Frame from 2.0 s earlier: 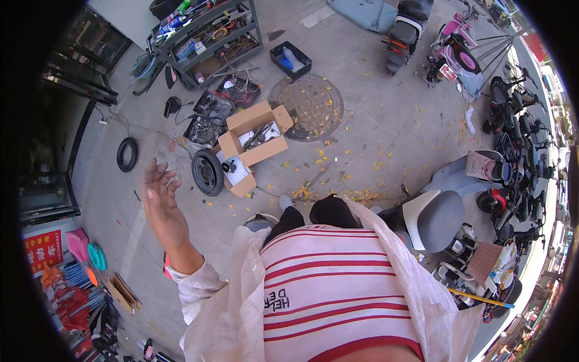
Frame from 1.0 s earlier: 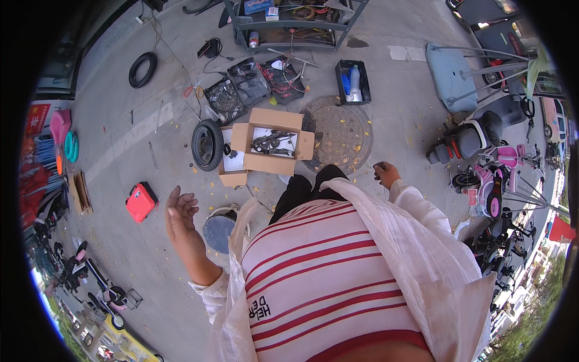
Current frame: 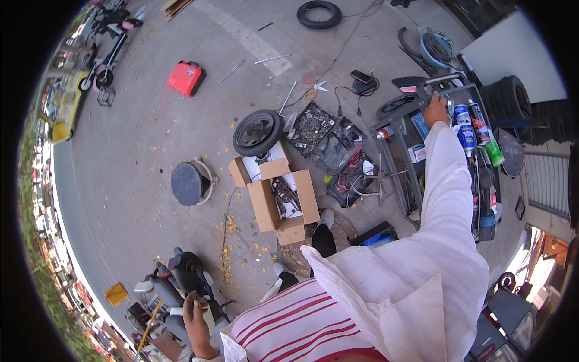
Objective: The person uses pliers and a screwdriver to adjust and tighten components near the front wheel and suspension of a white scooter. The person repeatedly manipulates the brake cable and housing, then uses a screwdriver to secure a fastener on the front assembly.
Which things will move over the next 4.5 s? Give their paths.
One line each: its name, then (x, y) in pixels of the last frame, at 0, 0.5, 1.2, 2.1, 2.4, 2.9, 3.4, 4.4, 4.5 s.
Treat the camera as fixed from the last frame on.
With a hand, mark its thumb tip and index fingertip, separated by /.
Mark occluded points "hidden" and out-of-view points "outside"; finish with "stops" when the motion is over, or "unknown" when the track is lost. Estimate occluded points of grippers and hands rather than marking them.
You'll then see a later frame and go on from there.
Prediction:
green-handled long screwdriver: hidden hidden (244, 189) (111, 262) (116, 270) (135, 284) (167, 285) (178, 288) (178, 288)
left hand: (195, 302)/(196, 293) (207, 316)/(208, 309) (146, 314)/(147, 310) (144, 308)/(146, 308) (150, 304)/(153, 305) (135, 298)/(139, 300) (172, 291)/(178, 291) (189, 302)/(192, 299) (189, 302)/(192, 299)
right hand: (431, 107)/(434, 93) (435, 130)/(435, 120) (267, 207)/(262, 211) (108, 259)/(108, 255) (111, 267)/(112, 264) (129, 280)/(131, 280) (162, 282)/(164, 281) (175, 286)/(177, 284) (175, 286)/(176, 284)

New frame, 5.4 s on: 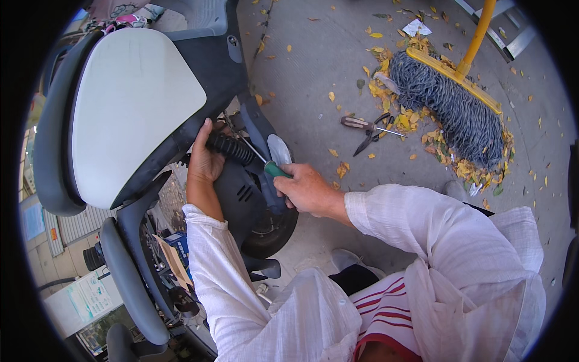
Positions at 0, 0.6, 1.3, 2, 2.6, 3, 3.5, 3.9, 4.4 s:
green-handled long screwdriver: (268, 165) (248, 172) (269, 164) (266, 165) (258, 167) (271, 168) (267, 165) stops
right hand: (277, 180)/(279, 188) (251, 193)/(258, 198) (274, 179)/(282, 183) (266, 179)/(273, 187) (268, 173)/(261, 190) (274, 187)/(286, 190) (274, 182)/(286, 183) (265, 182)/(271, 189) (267, 185)/(277, 189)

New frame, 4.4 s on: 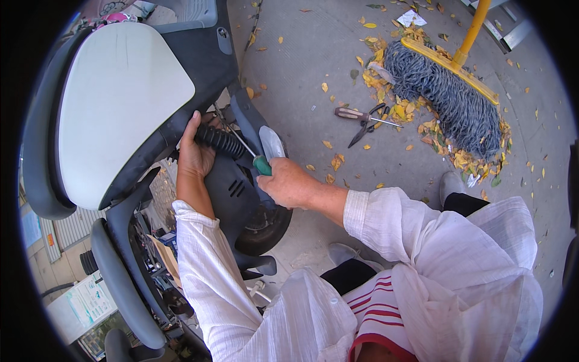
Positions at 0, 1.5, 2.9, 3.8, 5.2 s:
green-handled long screwdriver: (257, 158) (262, 152) (257, 160) (250, 164) (278, 118)
right hand: (258, 179)/(270, 183) (268, 165)/(274, 178) (257, 176)/(266, 186) (249, 175)/(252, 188) (293, 124)/(295, 116)

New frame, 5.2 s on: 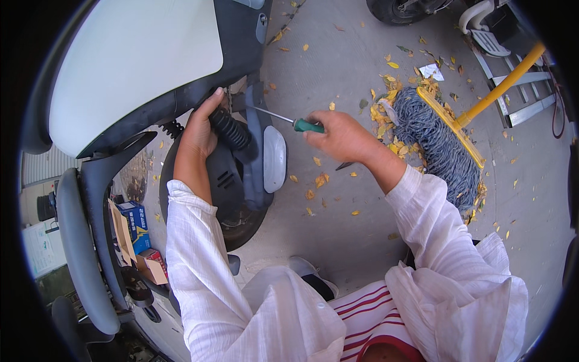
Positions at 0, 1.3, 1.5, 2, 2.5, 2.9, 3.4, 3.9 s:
green-handled long screwdriver: (294, 122) (299, 85) (298, 89) (299, 85) (299, 83) (297, 80) (279, 51) (264, 48)
left hand: (218, 88)/(227, 92) (212, 99)/(221, 101) (211, 102)/(221, 101) (215, 100)/(221, 98) stops
right hand: (308, 133)/(310, 125) (321, 90)/(314, 82) (320, 92)/(311, 85) (322, 89)/(314, 79) (320, 86)/(312, 79) (319, 81)/(311, 75) (299, 54)/(301, 45) (286, 48)/(286, 33)

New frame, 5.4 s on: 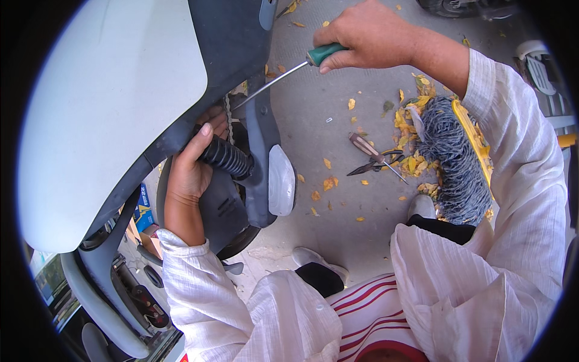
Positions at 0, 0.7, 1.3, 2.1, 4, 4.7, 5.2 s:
green-handled long screwdriver: (304, 63) (284, 49) (287, 54) (312, 108) (310, 119) (310, 94) (304, 75)
right hand: (331, 78)/(345, 59) (307, 60)/(311, 42) (309, 57)/(313, 48) (340, 122)/(352, 113) (328, 135)/(338, 127) (333, 104)/(344, 87) (329, 80)/(332, 61)

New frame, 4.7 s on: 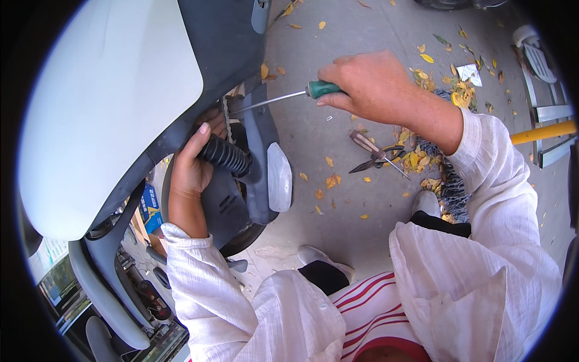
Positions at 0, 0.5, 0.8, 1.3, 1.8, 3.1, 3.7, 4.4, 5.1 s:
green-handled long screwdriver: (303, 92) (296, 74) (291, 74) (288, 65) (264, 46) (251, 39) (267, 16) (314, 165) (264, 191)
right hand: (326, 101)/(337, 84) (321, 78)/(323, 59) (314, 77)/(317, 58) (321, 73)/(328, 57) (292, 33)/(295, 23) (268, 22)/(267, 12) outside (320, 186)/(337, 194) (263, 199)/(272, 224)

